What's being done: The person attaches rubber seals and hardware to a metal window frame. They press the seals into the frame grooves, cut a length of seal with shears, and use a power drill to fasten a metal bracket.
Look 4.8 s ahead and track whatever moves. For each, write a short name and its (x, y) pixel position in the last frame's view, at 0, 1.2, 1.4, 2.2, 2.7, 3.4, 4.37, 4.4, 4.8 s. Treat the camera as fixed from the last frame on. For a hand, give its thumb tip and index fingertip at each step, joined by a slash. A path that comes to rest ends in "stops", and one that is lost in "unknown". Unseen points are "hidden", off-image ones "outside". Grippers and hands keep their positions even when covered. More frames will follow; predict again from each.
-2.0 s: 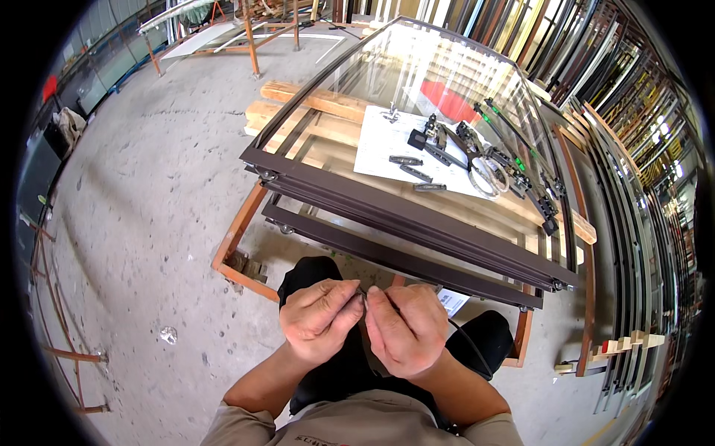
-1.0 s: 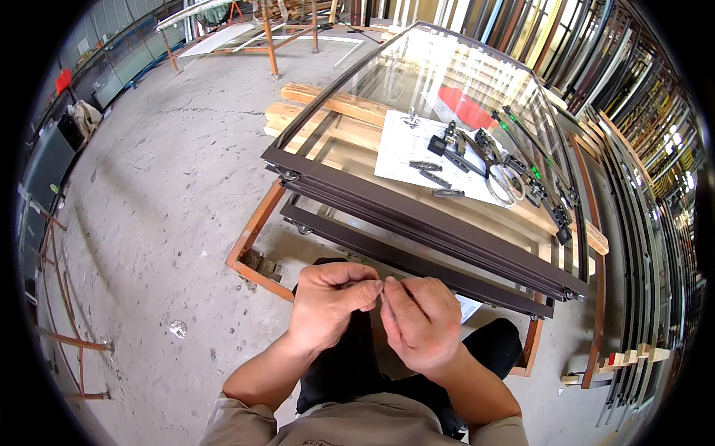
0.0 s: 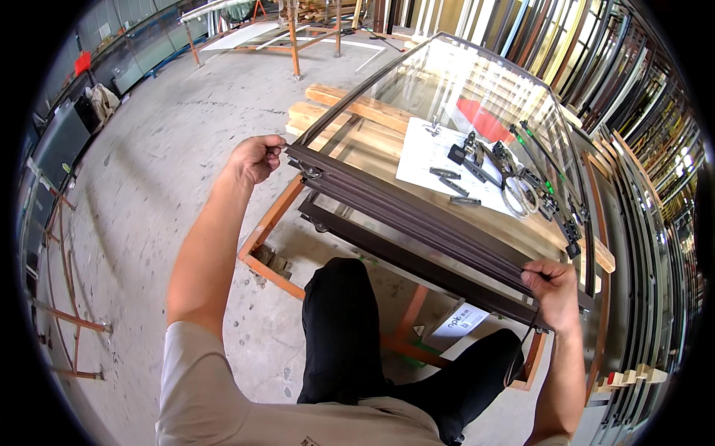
thin black rubber seal strip: (447, 226) (425, 190) (424, 192) (445, 219) (506, 258) (508, 256) (495, 247) (494, 250) (436, 206)
left hand: (281, 140)/(279, 141) (292, 142)/(288, 145) (293, 142)/(290, 144) (283, 142)/(279, 143) (257, 137)/(251, 139) (254, 130)/(245, 132) (245, 135)/(234, 139) (252, 137)/(241, 141) (288, 146)/(283, 149)
right hand: (524, 276)/(525, 271) (542, 247)/(544, 246) (542, 245)/(543, 245) (556, 285)/(556, 283) (594, 310)/(594, 304) (590, 311)/(592, 305) (595, 311)/(594, 310) (596, 314)/(596, 314) (602, 315)/(602, 316)

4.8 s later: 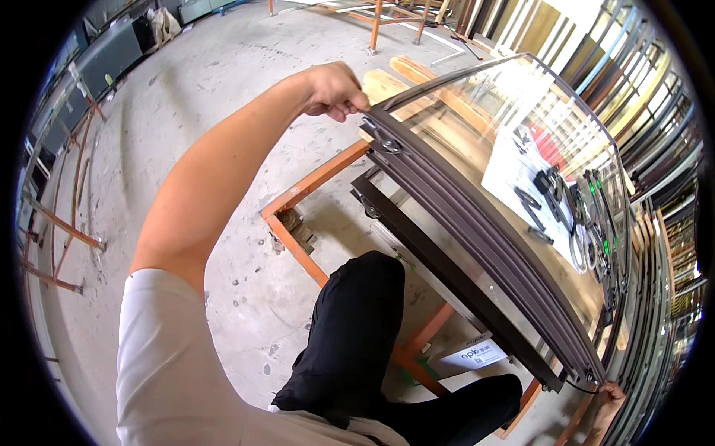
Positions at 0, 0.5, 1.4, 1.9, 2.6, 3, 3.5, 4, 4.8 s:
thin black rubber seal strip: (508, 229) (462, 186) (391, 123) (391, 122) (385, 115) stops
left hand: (370, 108)/(362, 108) (374, 109)/(366, 108) (379, 106)/(377, 108) (381, 111)/(377, 108) (375, 109)/(366, 110) (373, 108)/(369, 107) (376, 109)/(369, 109) (377, 108)/(370, 108) (373, 110)/(363, 109)
right hand: (603, 390)/(603, 391) (514, 205)/(515, 194) (400, 124)/(403, 127) (401, 125)/(405, 125) (399, 125)/(395, 120) stops

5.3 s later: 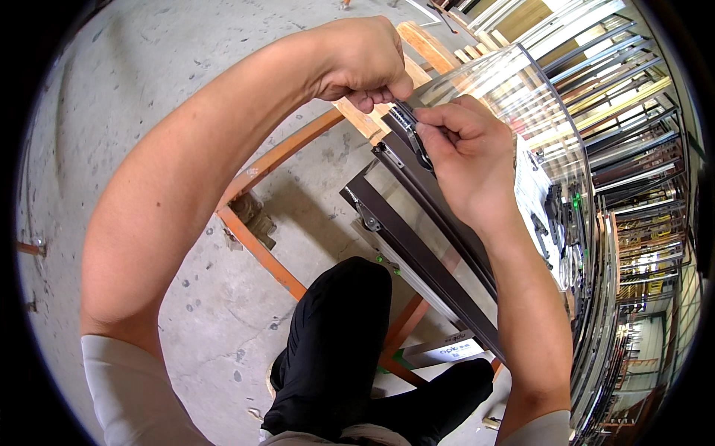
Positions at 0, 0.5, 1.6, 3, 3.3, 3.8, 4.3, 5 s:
thin black rubber seal strip: (409, 110) (437, 143) (494, 232) (523, 300) (533, 300) (534, 307) (534, 315) (536, 320)
left hand: (399, 99)/(386, 94) (392, 94)/(384, 94) (377, 86)/(371, 86) (335, 60)/(327, 57) (372, 76)/(362, 76) (332, 57)/(324, 55) (314, 47)/(310, 42) (318, 39)/(311, 37)
right hand: (426, 126)/(423, 121) (467, 172)/(462, 163) (519, 263)/(519, 257) (554, 352)/(556, 349) (555, 357)/(559, 354) (560, 363)/(565, 358) (564, 372)/(566, 369) (560, 378)/(563, 375)

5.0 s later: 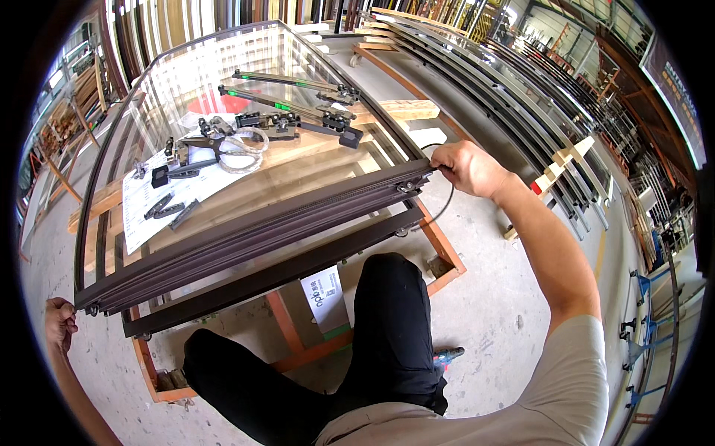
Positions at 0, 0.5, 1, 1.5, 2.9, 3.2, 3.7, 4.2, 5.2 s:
thin black rubber seal strip: (285, 214) (234, 233) (201, 243) (167, 239) (92, 297) (103, 291) (122, 285) (145, 272) (226, 239)
left hand: (68, 306)/(67, 309) (65, 328)/(63, 331) (75, 309)/(76, 311) (78, 295)/(78, 298) (77, 301)/(76, 304) (78, 302)/(78, 304) (78, 301)/(78, 304) (75, 306)/(74, 310) (73, 310)/(70, 310)
right hand: (445, 171)/(441, 166) (444, 170)/(442, 168) (452, 160)/(447, 160) (340, 131)/(314, 122) (99, 288)/(98, 289) (114, 281)/(112, 282) (145, 270)/(140, 273) (193, 252)/(193, 254) (348, 200)/(338, 200)

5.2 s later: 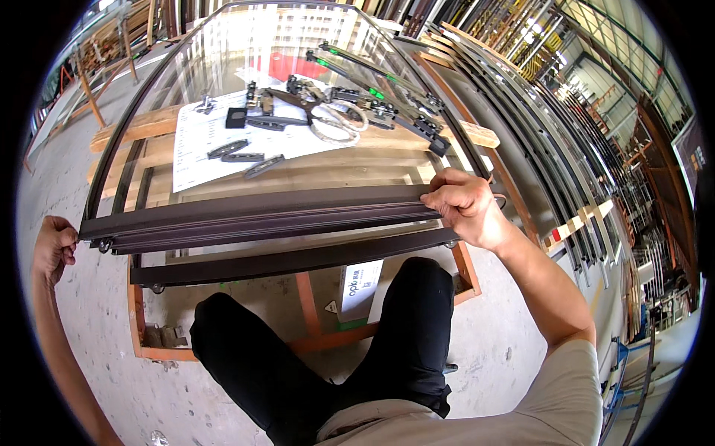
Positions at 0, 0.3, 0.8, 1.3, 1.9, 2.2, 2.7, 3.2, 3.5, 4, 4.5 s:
thin black rubber seal strip: (302, 207) (320, 205) (340, 200) (343, 199) (342, 200) (345, 198) (353, 199) (353, 200) (361, 201) (273, 199) (246, 180)
left hand: (72, 237)/(68, 236) (70, 238)/(68, 237) (66, 236)/(65, 234) (66, 234)/(63, 228) (66, 233)/(63, 228) (67, 233)/(64, 232) (65, 233)/(63, 233) (64, 233)/(62, 231) (67, 230)/(65, 230) (87, 225)/(82, 232) (91, 221)/(87, 224)
right hand: (434, 204)/(427, 201) (454, 203)/(451, 200) (485, 200)/(482, 197) (490, 201)/(487, 192) (488, 205)/(485, 196) (498, 205)/(489, 195) (505, 204)/(498, 196) (506, 198)/(505, 197) (509, 203)/(506, 202) (524, 203)/(523, 204) (512, 188)/(510, 182)

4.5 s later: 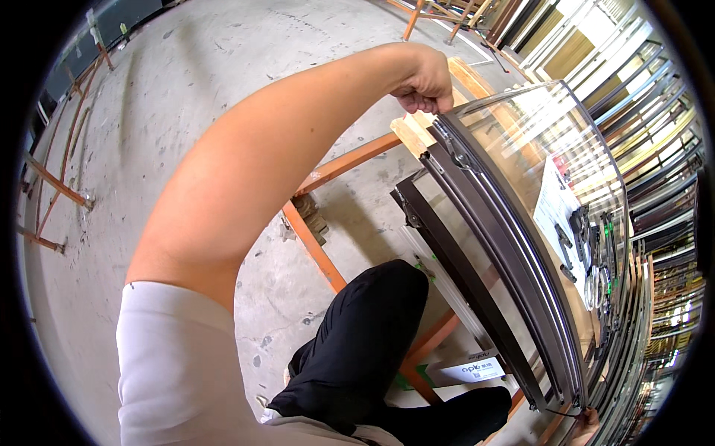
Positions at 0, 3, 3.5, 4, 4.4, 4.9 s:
thin black rubber seal strip: (538, 254) (528, 328) (563, 313) (534, 251) (538, 247) (551, 274)
right hand: (583, 412)/(586, 407) (574, 416)/(576, 416) (578, 420)/(578, 418) (584, 414)/(583, 415) (582, 420)/(584, 415) (578, 426)/(578, 426)

